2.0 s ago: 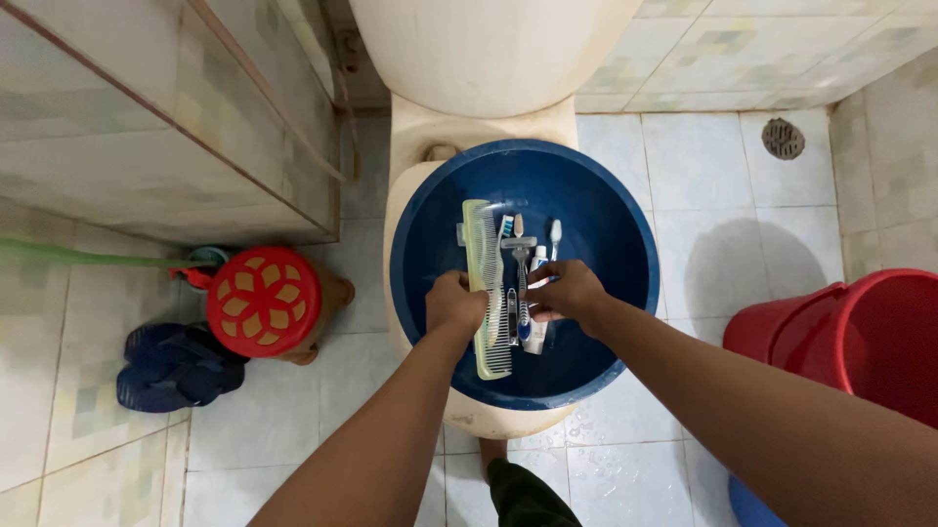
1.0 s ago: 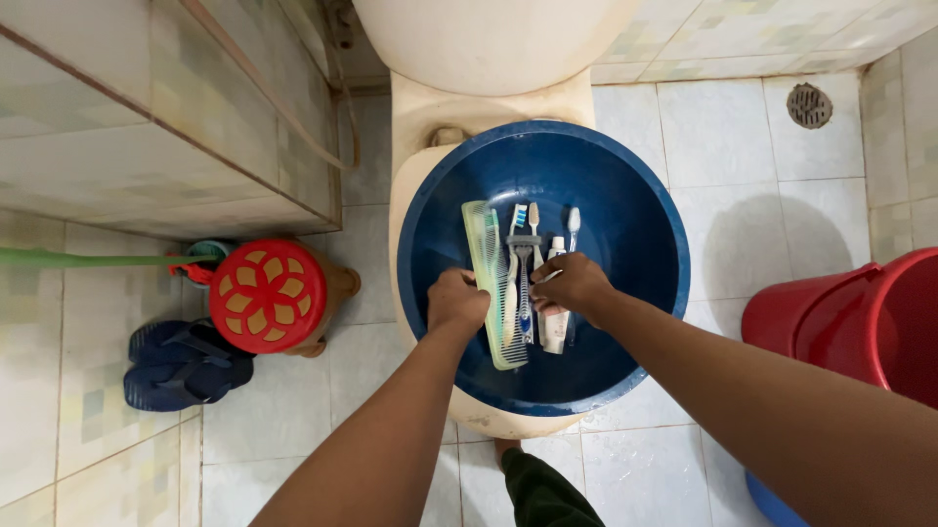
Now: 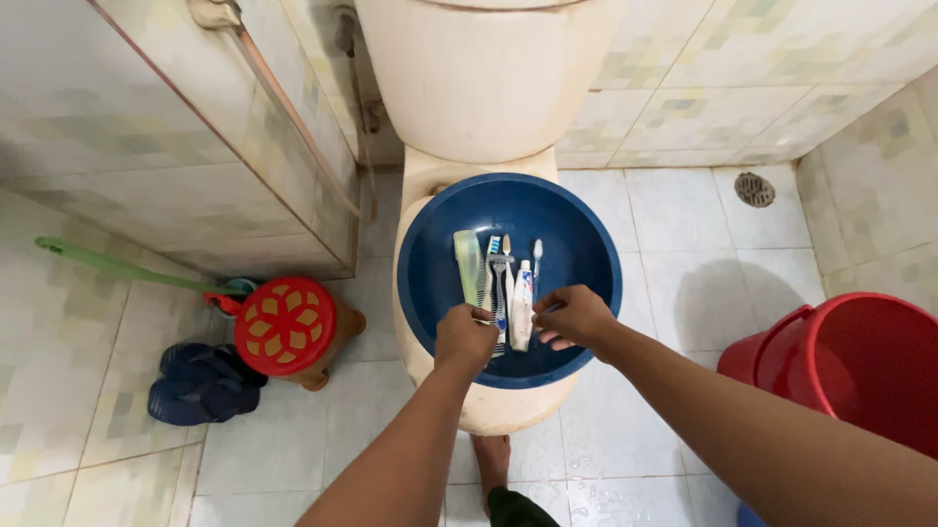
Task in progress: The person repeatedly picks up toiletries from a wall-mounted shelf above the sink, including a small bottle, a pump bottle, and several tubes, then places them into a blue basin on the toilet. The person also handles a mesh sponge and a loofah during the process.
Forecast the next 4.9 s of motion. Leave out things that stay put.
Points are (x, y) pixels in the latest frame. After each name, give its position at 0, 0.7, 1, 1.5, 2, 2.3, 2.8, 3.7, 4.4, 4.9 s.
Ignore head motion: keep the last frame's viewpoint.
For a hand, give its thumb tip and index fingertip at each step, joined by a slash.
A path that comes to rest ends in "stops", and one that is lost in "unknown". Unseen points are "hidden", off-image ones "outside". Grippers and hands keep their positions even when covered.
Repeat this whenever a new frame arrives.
left hand: (489, 331)/(487, 322) (554, 373)/(551, 359) (634, 438)/(627, 411) outside outside outside unknown
right hand: (536, 319)/(538, 314) (596, 375)/(588, 364) (676, 426)/(658, 406) outside/(853, 512) outside outside unknown

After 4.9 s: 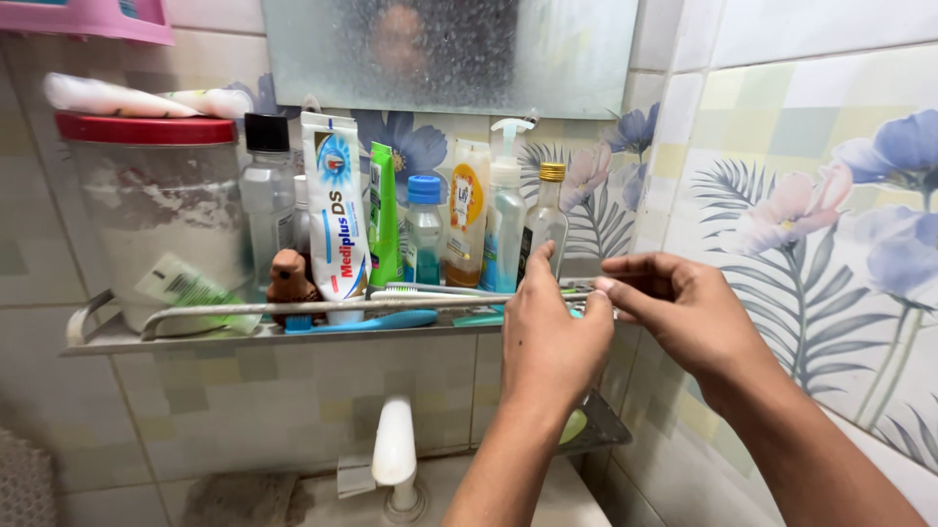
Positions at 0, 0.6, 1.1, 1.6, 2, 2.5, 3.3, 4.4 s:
small glass bottle with gold cap: (544, 227) (543, 222) (546, 224) (580, 182) (597, 207) (608, 366) outside outside
left hand: (598, 277)/(541, 231) (588, 279)/(568, 243) (589, 285)/(573, 252) (583, 250)/(566, 225) (604, 294)/(524, 228) (618, 439)/(567, 367) outside outside
right hand: (607, 285)/(601, 271) (563, 264)/(566, 224) (568, 268)/(561, 239) (586, 202)/(592, 188) (604, 236)/(607, 217) (621, 406)/(613, 363) outside outside

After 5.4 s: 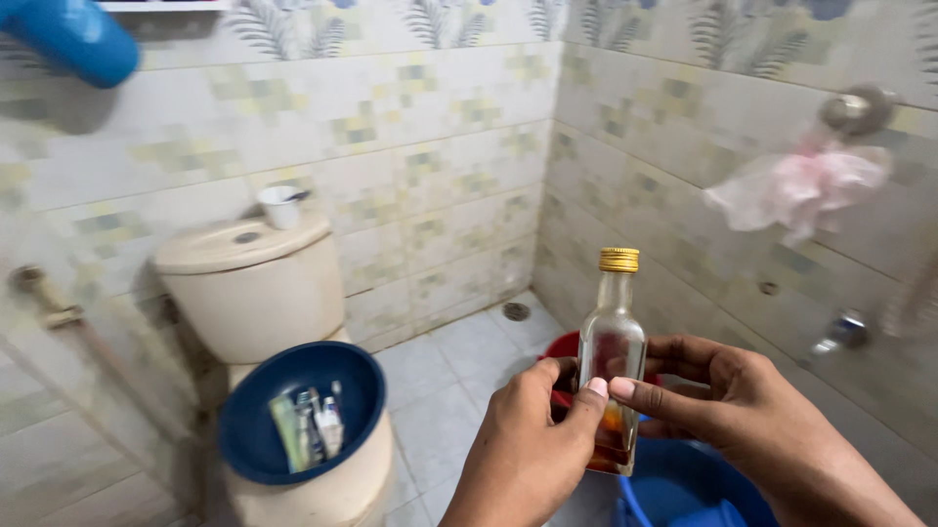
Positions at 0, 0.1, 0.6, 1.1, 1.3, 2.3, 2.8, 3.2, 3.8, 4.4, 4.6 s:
small glass bottle with gold cap: (611, 363) (564, 360) (394, 368) (328, 352) (323, 345) (335, 360) (358, 391) (368, 411) (370, 419) stops
left hand: (603, 380)/(577, 388) (552, 376)/(536, 373) (362, 397)/(369, 409) (296, 362)/(300, 379) (289, 350)/(290, 362) (329, 364)/(331, 374) (359, 400)/(358, 412) (370, 420)/(369, 432) (376, 431)/(376, 441) stops
right hand: (625, 384)/(629, 362) (574, 380)/(586, 359) (399, 387)/(431, 366) (331, 366)/(371, 342) (320, 352)/(362, 347) (332, 358)/(347, 364) (357, 391)/(362, 393) (368, 411)/(370, 414) (373, 419)/(373, 423) stops

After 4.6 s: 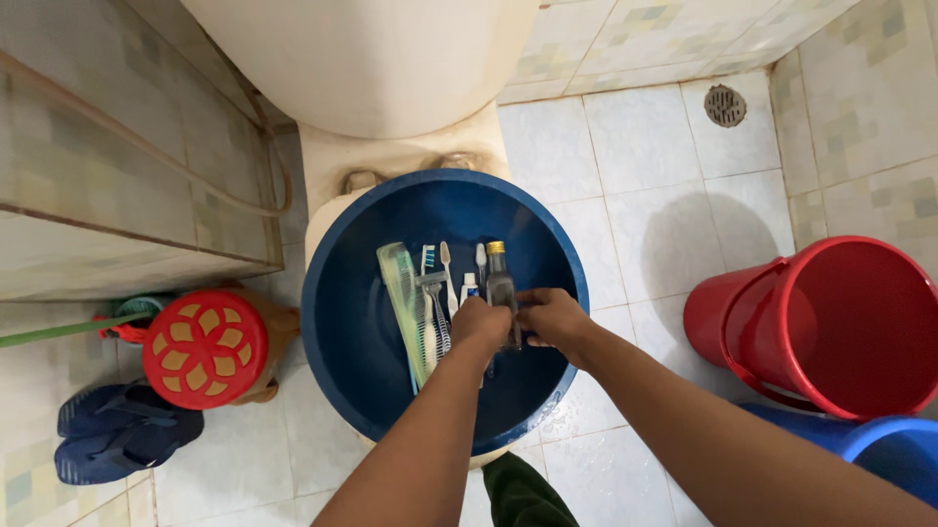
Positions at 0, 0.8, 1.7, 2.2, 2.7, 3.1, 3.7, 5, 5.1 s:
left hand: (504, 312)/(492, 315) (516, 340)/(503, 334) outside unknown
right hand: (516, 315)/(515, 302) (541, 336)/(528, 320) outside unknown

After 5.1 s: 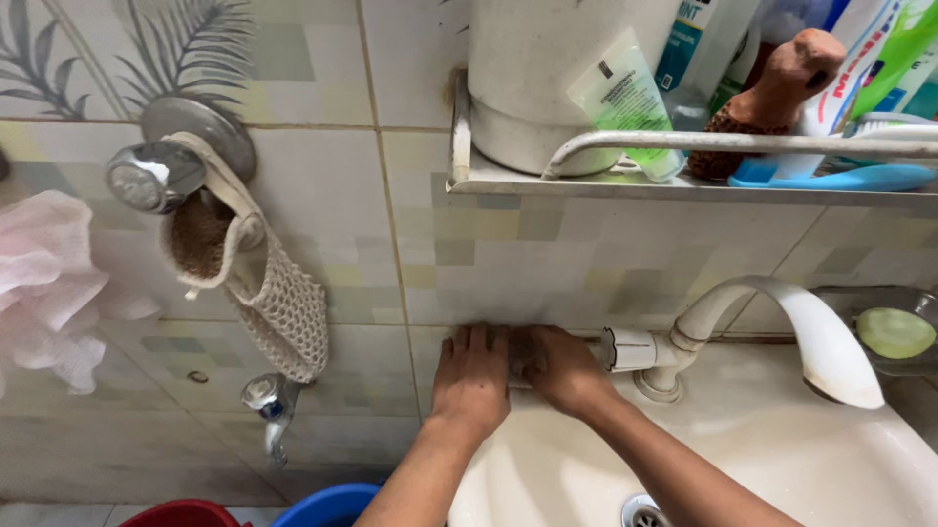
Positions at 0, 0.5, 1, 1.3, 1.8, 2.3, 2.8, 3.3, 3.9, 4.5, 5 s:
beige mesh sponge: (520, 353) (519, 364) (546, 352) (615, 378) (926, 501) outside outside outside outside outside outside
left hand: (491, 378)/(497, 330) (479, 389)/(483, 353) (519, 368)/(500, 333) (589, 359)/(540, 329) (887, 441)/(791, 389) outside outside outside outside outside outside
right hand: (529, 371)/(519, 337) (521, 389)/(520, 353) (557, 369)/(541, 317) (613, 379)/(595, 340) (902, 381)/(804, 384) outside outside outside outside outside outside

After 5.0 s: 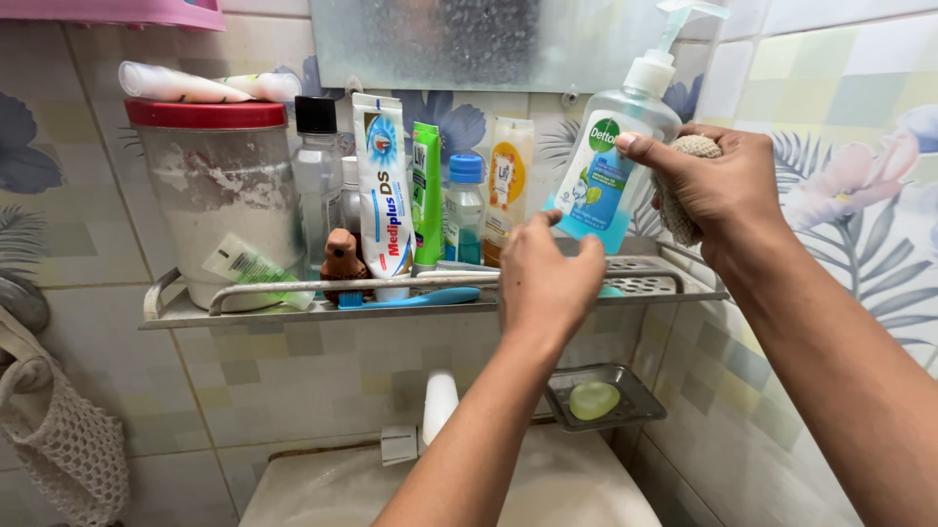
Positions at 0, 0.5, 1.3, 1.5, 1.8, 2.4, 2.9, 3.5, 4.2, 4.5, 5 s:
Dettol pump bottle: (613, 158) (596, 310) outside outside outside outside hidden hidden hidden hidden hidden
beige mesh sponge: (684, 179) (691, 323) outside outside outside outside hidden hidden hidden hidden hidden
left hand: (591, 234)/(551, 212) (591, 290)/(583, 289) outside outside outside unknown
right hand: (627, 141)/(652, 162) (626, 293)/(621, 294) outside outside outside outside unknown

